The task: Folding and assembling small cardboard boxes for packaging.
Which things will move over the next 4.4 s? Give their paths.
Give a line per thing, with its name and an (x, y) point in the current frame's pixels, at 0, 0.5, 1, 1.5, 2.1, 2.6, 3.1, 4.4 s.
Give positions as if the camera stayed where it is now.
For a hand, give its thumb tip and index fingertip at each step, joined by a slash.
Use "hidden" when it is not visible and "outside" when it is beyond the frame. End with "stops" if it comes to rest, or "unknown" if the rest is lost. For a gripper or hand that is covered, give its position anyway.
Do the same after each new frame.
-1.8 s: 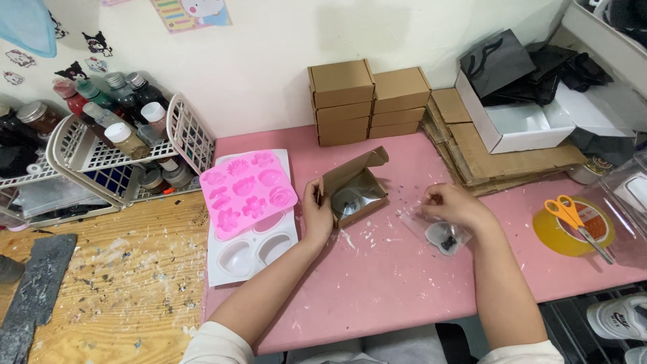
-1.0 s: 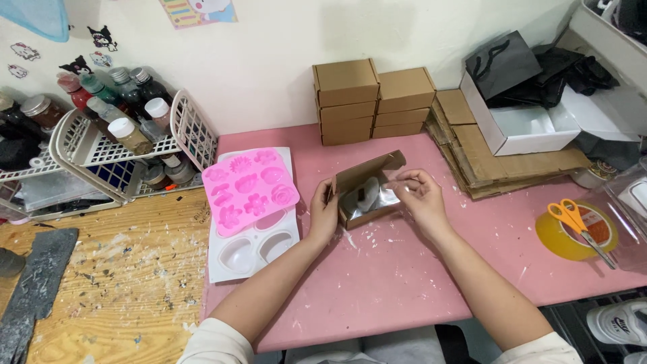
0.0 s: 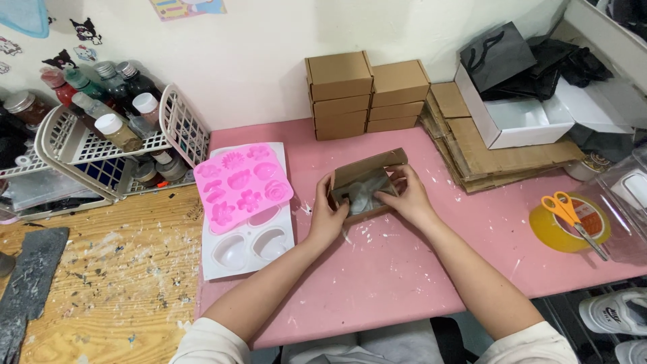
right hand: (378, 193)/(388, 170) (394, 183)/(395, 177) (392, 178)/(393, 173) (396, 180)/(395, 170) (400, 180)/(392, 167) (408, 185)/(395, 168) (400, 179)/(394, 167) (400, 186)/(391, 169)

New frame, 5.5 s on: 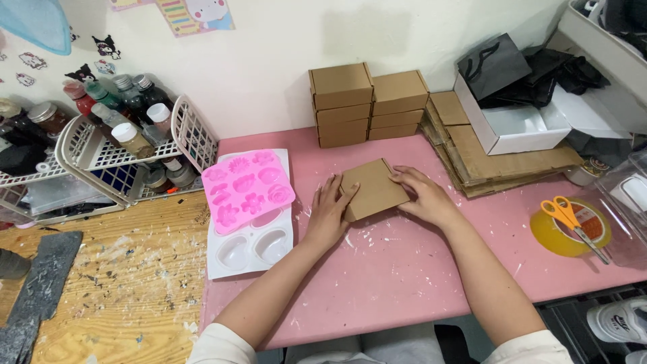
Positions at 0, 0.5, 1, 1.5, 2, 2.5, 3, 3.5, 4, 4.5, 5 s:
left hand: (347, 220)/(356, 183) (366, 229)/(351, 183) (365, 213)/(349, 187) (365, 212)/(348, 188) (360, 216)/(349, 185) (364, 215)/(349, 188) (364, 215)/(347, 184) (366, 219)/(346, 184) (368, 211)/(344, 186) stops
right hand: (398, 206)/(391, 178) (405, 190)/(398, 169) (401, 178)/(396, 173) (402, 176)/(399, 158) (355, 214)/(366, 197) (360, 209)/(363, 201) (365, 206)/(365, 201) (365, 208)/(367, 205) (403, 171)/(403, 157) (402, 170)/(398, 165) (400, 169)/(395, 166)

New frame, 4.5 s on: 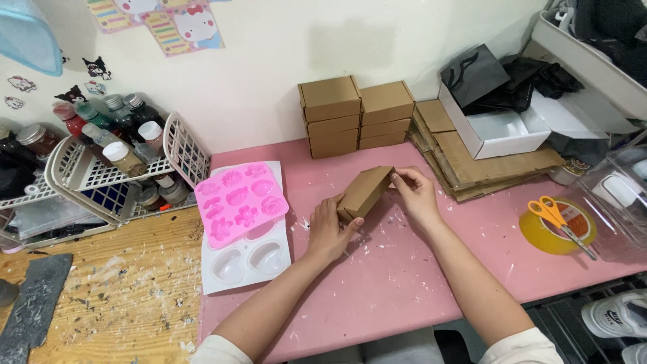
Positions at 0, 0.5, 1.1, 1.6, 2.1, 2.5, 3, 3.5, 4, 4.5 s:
small brown cardboard mailer box: (365, 193) (363, 195) (366, 201) (375, 216) (363, 226) (363, 221) (366, 205) (365, 202) stops
left hand: (362, 221)/(339, 194) (363, 220)/(337, 195) (358, 217)/(341, 199) (374, 255)/(349, 203) (349, 265)/(345, 203) (344, 259)/(349, 201) (352, 234)/(331, 175) (351, 232)/(334, 183) (349, 227)/(329, 179) (349, 230)/(328, 179)
right hand: (393, 178)/(389, 173) (390, 177)/(386, 175) (395, 180)/(383, 174) (390, 213)/(377, 186) (390, 248)/(366, 202) (383, 247)/(367, 190) (388, 232)/(379, 181) (387, 229)/(382, 175) (386, 224)/(384, 172) (374, 226)/(372, 175)

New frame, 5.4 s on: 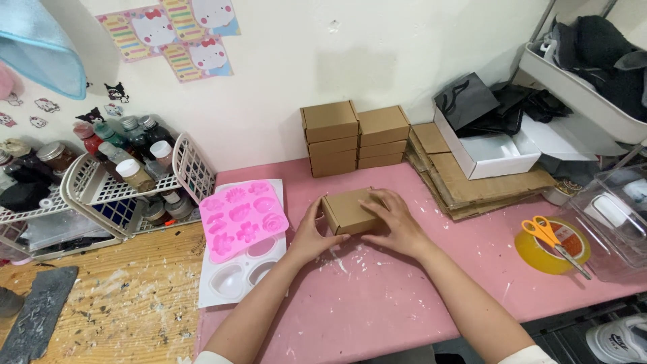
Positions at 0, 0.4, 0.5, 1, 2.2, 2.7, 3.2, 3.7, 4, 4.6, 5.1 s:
small brown cardboard mailer box: (352, 211) (350, 207) (349, 206) (361, 190) (386, 110) (383, 106) (384, 106) (387, 105) (386, 110) (396, 147) (399, 147)
pair of stacked brown cardboard boxes: (330, 127) (330, 127) (330, 127) (330, 127) (330, 127) (330, 127) (329, 122) (331, 123) (330, 128) (332, 163) (332, 164)
pair of stacked brown cardboard boxes: (333, 164) (333, 164) (333, 164) (333, 164) (333, 164) (333, 164) (333, 156) (336, 156) (334, 162) (338, 206) (342, 211)
small brown cardboard mailer box: (382, 125) (382, 125) (382, 125) (382, 125) (382, 125) (382, 125) (384, 125) (388, 126) (387, 133) (399, 175) (401, 177)
pair of stacked brown cardboard boxes: (381, 154) (381, 154) (381, 154) (381, 154) (381, 154) (381, 154) (382, 149) (384, 151) (385, 156) (393, 193) (395, 194)
left hand: (348, 241)/(324, 195) (348, 234)/(323, 192) (346, 232)/(321, 192) (349, 235)/(323, 195) (326, 177)/(318, 165) (317, 175)/(311, 166) (303, 138)/(301, 127) (304, 136)/(305, 135) (299, 142)/(301, 137) (295, 180)/(300, 165) (297, 206)/(303, 189)
right hand: (363, 240)/(360, 198) (360, 231)/(353, 207) (360, 229)/(353, 207) (369, 213)/(364, 193) (388, 130)/(385, 108) (412, 124)/(438, 108) (414, 120)/(416, 113) (423, 116)/(415, 119) (424, 121)/(414, 123) (434, 156)/(422, 152) (434, 172)/(431, 163)

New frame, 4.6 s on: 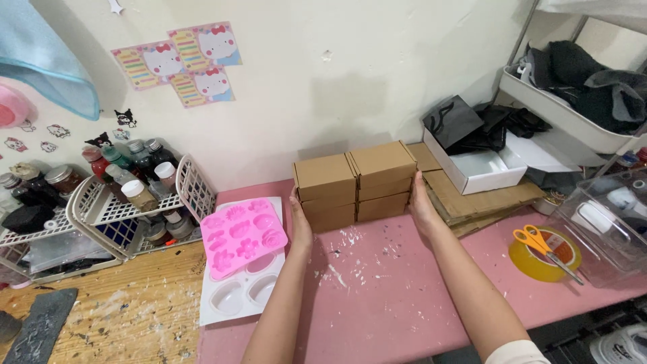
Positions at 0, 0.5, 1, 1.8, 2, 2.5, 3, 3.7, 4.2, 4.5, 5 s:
small brown cardboard mailer box: (382, 164) (386, 164) (386, 162) (381, 163) (369, 166) stops
pair of stacked brown cardboard boxes: (326, 181) (326, 182) (325, 183) (327, 183) (329, 182) (332, 185) (323, 192) (337, 249) (328, 237) (325, 234) (339, 227)
pair of stacked brown cardboard boxes: (330, 218) (331, 221) (331, 219) (330, 219) (318, 195) stops
pair of stacked brown cardboard boxes: (383, 207) (388, 210) (388, 206) (377, 206) (363, 206) stops
left hand: (291, 197)/(296, 184) (293, 222)/(299, 207) (298, 224)/(299, 209) (294, 217)/(298, 203) (310, 215)/(287, 206) (329, 214)/(292, 162) (319, 225)/(279, 172) (334, 281)/(300, 227) (325, 266)/(301, 228) (323, 262)/(298, 232) (340, 215)/(323, 186)
right hand: (419, 172)/(410, 169) (420, 187)/(419, 180) (416, 191)/(414, 180) (421, 185)/(413, 177) (421, 186)/(426, 167) (406, 190)/(434, 164) (416, 188)/(438, 165) (375, 218)/(367, 226) (351, 229)/(357, 226) (353, 222)/(357, 221) (418, 177)/(424, 162)

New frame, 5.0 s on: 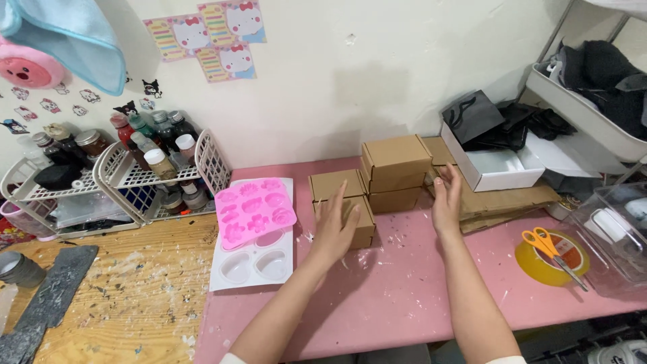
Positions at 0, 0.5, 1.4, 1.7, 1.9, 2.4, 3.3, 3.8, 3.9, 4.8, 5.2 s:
small brown cardboard mailer box: (396, 158) (407, 157) (418, 218) (413, 216) (414, 215) (414, 213) (428, 209) (429, 209) (427, 208) (425, 208) (417, 213)
pair of stacked brown cardboard boxes: (335, 185) (335, 185) (335, 185) (335, 185) (335, 185) (335, 185) (339, 187) (338, 186) (338, 186) (346, 189) (351, 189)
small brown cardboard mailer box: (396, 183) (406, 183) (422, 249) (418, 246) (419, 245) (416, 242) (427, 234) (425, 235) (424, 234) (422, 233) (419, 237)
pair of stacked brown cardboard boxes: (394, 201) (394, 201) (394, 201) (394, 201) (394, 201) (394, 201) (394, 201) (420, 175) (416, 177) (402, 183) (402, 183)
left hand: (359, 210)/(343, 179) (369, 194)/(363, 176) (403, 277)/(385, 241) (400, 275)/(382, 241) (394, 274)/(383, 252) (391, 267)/(386, 260) (393, 172)/(384, 176) (402, 177)/(396, 170) (401, 176)/(397, 169) (389, 183)/(371, 172) (332, 167)/(322, 160)
right hand: (442, 179)/(449, 165) (434, 182)/(437, 180) (474, 210)/(446, 232) (457, 217)/(444, 225) (430, 256)/(442, 211) (425, 246)/(441, 219) (415, 245)/(437, 205) (416, 233)/(436, 205) (415, 234)/(437, 205) (409, 239)/(438, 201) (440, 212)/(443, 193)

